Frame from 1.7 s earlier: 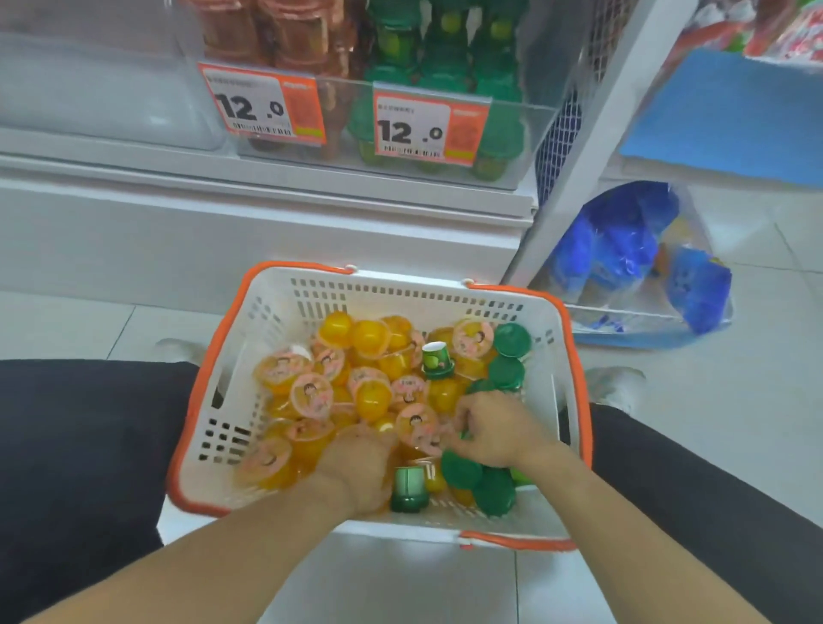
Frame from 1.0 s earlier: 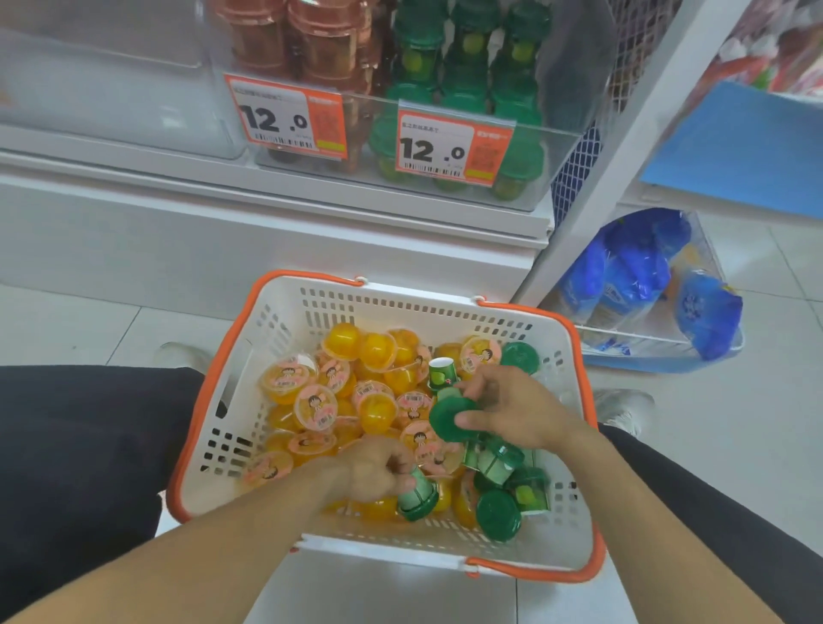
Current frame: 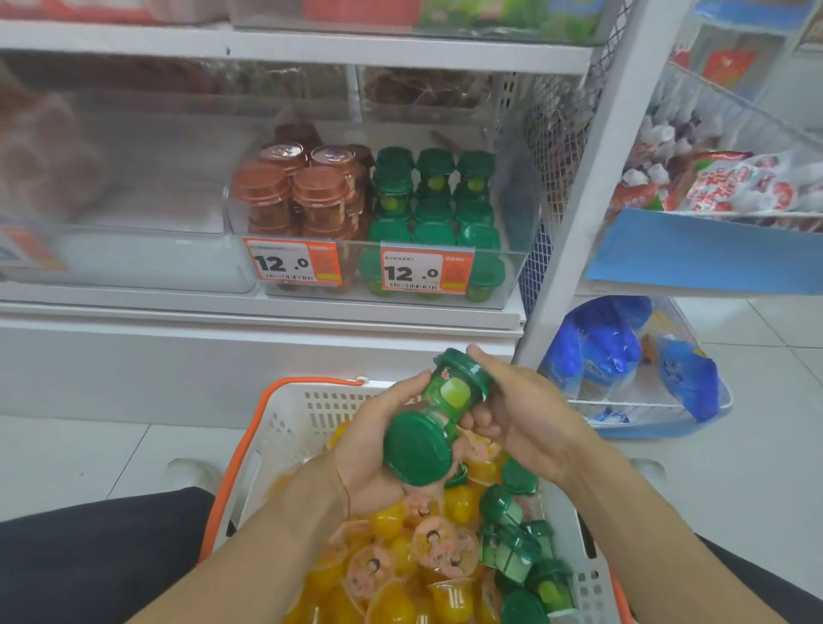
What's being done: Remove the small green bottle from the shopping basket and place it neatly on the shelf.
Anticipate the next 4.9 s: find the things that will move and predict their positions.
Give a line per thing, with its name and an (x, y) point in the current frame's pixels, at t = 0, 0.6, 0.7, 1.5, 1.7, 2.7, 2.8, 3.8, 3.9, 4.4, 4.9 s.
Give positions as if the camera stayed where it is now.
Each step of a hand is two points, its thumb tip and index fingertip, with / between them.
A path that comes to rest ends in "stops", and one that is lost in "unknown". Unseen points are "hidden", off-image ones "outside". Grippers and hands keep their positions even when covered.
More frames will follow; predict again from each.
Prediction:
small green lidded bottle: (457, 382) (430, 191) (436, 186) (432, 194) stops
small green lidded bottle: (419, 445) (377, 309) (386, 303) (436, 313) (432, 301) (464, 152) (471, 159) (473, 180) (478, 195) stops
small green lidded bottle: hidden hidden hidden hidden hidden hidden hidden hidden hidden (498, 507) (508, 523)
left hand: (435, 375)/(468, 418) (377, 278)/(384, 296) (377, 276)/(388, 294) (419, 284)/(437, 296) (407, 281)/(436, 290) (386, 244)/(422, 274) (393, 250)/(423, 280) (407, 275)/(427, 305) (413, 281)/(427, 309) (439, 447)/(422, 471) (457, 480)/(451, 431)
right hand: (463, 350)/(443, 385) (425, 173)/(441, 167) (428, 175)/(444, 156) (423, 190)/(440, 173) (427, 144)/(435, 140) (439, 159)/(467, 132) (448, 164)/(474, 139) (468, 193)/(483, 177) (461, 175)/(459, 166) (497, 507)/(502, 489) (500, 543)/(489, 500)

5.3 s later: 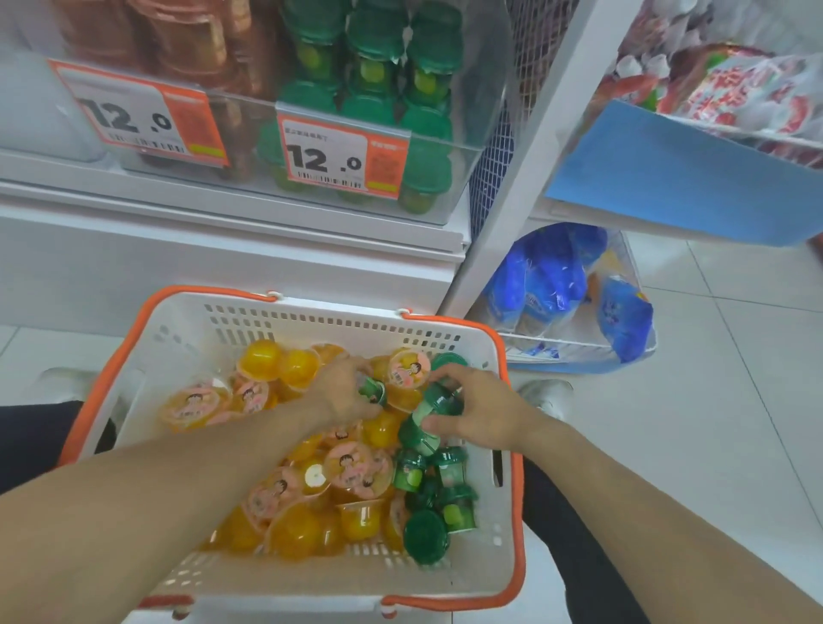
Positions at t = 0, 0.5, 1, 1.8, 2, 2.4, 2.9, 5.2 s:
small green lidded bottle: (372, 389) (300, 251) (298, 253) (240, 136) (255, 139) (275, 149) (282, 118) (371, 88)
small green lidded bottle: (440, 401) (450, 196) (369, 194) (287, 7) (310, 42) (309, 66) (308, 74) (308, 74)
left hand: (384, 405)/(371, 370) (354, 175)/(370, 262) (342, 147)/(353, 195) (200, 57)/(235, 94) (209, 85)/(228, 107) (219, 81)/(253, 113) (242, 62)/(301, 86) unknown
right hand: (422, 419)/(424, 376) (472, 183)/(444, 160) (373, 84)/(352, 207) outside (290, 14)/(330, 16) (275, 44)/(311, 32) (265, 75)/(267, 39) (414, 445)/(438, 408)

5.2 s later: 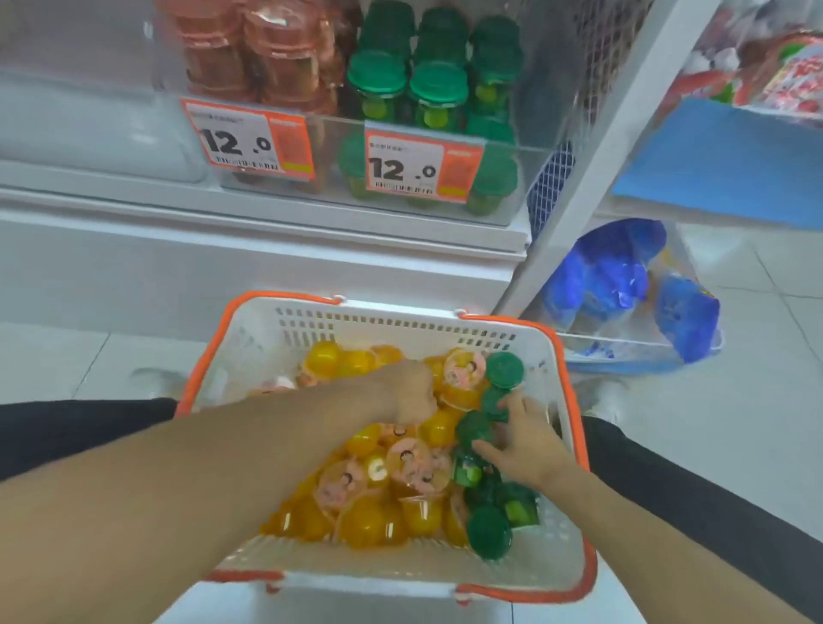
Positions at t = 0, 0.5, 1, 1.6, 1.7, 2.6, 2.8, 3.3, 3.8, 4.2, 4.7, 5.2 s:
small green lidded bottle: (476, 430) (474, 423) (423, 420) (405, 403) (414, 373) (426, 211) (436, 213) (436, 226) (423, 173) (391, 130) (391, 76) (367, 80)
small green lidded bottle: (504, 369) (504, 369) (499, 365) (468, 311) (468, 291) (502, 28) (510, 39) (486, 94) (500, 98) stops
right hand: (474, 441)/(495, 405) (455, 432)/(486, 411) (504, 369)/(508, 339) (474, 300)/(460, 303) (482, 278)/(463, 281) outside (520, 12)/outside (481, 85)/(497, 103) (518, 4)/(471, 0) (393, 80)/(385, 71) (395, 2)/(392, 33) (342, 62)/(357, 47)

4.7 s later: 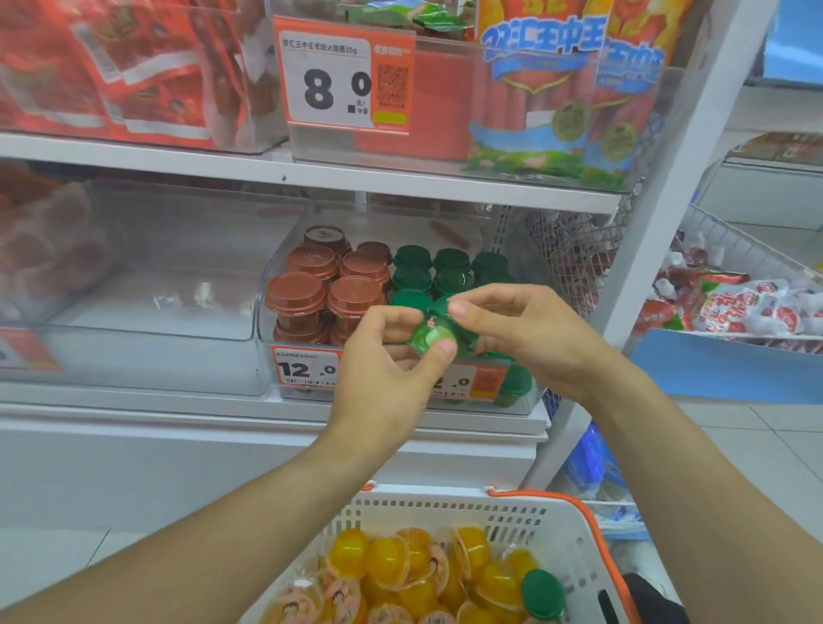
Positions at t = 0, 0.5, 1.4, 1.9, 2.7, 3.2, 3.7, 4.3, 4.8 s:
small green lidded bottle: (441, 332) (413, 321) (408, 338) stops
small green lidded bottle: outside outside outside outside outside (541, 545) (508, 399) (467, 323) (464, 340)
small green lidded bottle: outside outside outside outside outside (469, 582) (455, 463) (429, 423) (426, 441)
left hand: (450, 342)/(423, 315) (365, 382)/(368, 369) (409, 410)/(415, 410) (478, 584)/(475, 587) outside (462, 534)/(495, 558) (506, 404)/(507, 450) (440, 385)/(456, 411) (442, 401)/(446, 428)
right hand: (455, 308)/(445, 313) (402, 321)/(411, 308) (426, 318)/(416, 331) outside outside (556, 544)/(548, 528) (535, 367)/(508, 388) (476, 308)/(477, 302) (456, 333)/(469, 318)

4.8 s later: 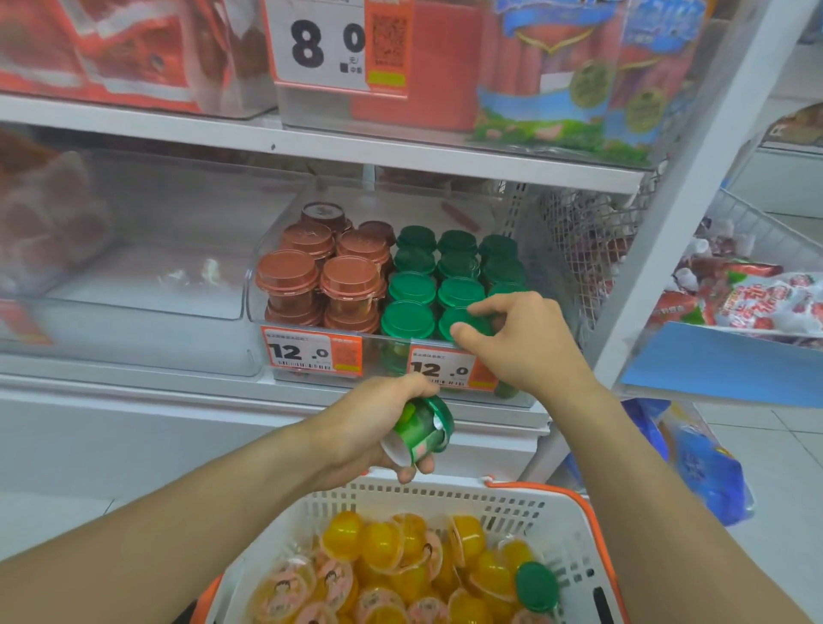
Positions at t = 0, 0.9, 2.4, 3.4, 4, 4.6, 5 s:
small green lidded bottle: (418, 431) (444, 410) (514, 335) stops
small green lidded bottle: hidden hidden hidden hidden outside (588, 589) (553, 561)
left hand: (437, 390)/(440, 418) (462, 393)/(445, 383) (466, 391)/(468, 326) (468, 550)/(461, 541) outside outside outside
right hand: (455, 320)/(470, 304) (472, 314)/(468, 304) (533, 353)/(517, 332) (540, 514)/(517, 508) outside (599, 550)/(569, 555) (566, 532)/(542, 538)

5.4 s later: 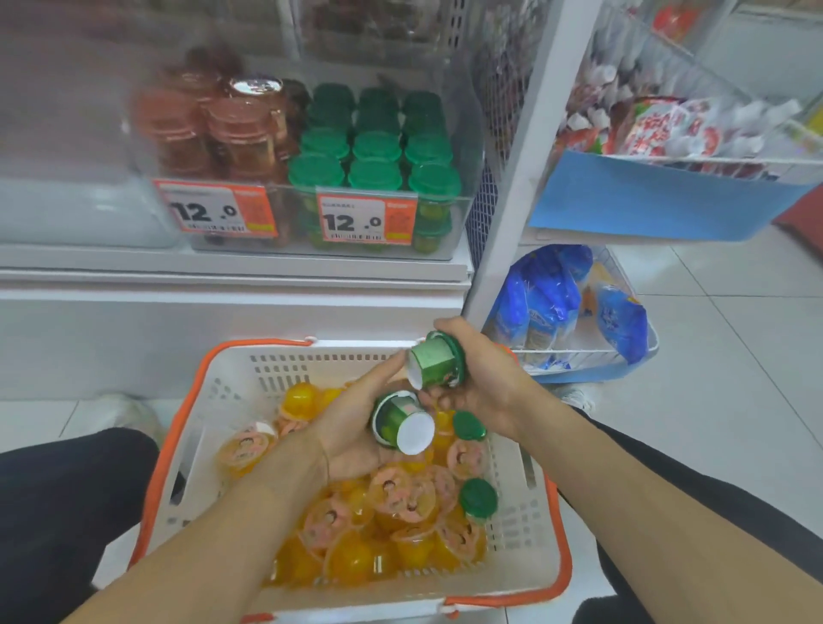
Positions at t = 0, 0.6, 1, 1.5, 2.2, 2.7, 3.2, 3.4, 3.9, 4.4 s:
small green lidded bottle: (435, 362) (361, 229) (332, 85) (308, 115) (300, 96) (300, 96) (300, 96) (300, 96) hidden hidden
small green lidded bottle: (403, 423) (302, 305) (303, 266) (284, 223) (278, 188) (319, 136) (315, 141) (314, 144) (314, 144) hidden
left hand: (412, 354)/(439, 396) (344, 213)/(371, 283) (306, 221)/(330, 240) (270, 201)/(267, 213) (250, 177)/(278, 196) (275, 211)/(291, 217) (284, 223)/(308, 244) (309, 264)/(323, 284) (395, 406)/(396, 409) (455, 420)/(477, 399)
right hand: (430, 323)/(420, 355) (389, 216)/(378, 195) (355, 66)/(354, 62) (298, 93)/(316, 92) (288, 179)/(291, 165) (333, 117)/(339, 128) (325, 104)/(348, 120) (345, 134)/(346, 143) (473, 529)/(455, 489) (469, 504)/(465, 484)

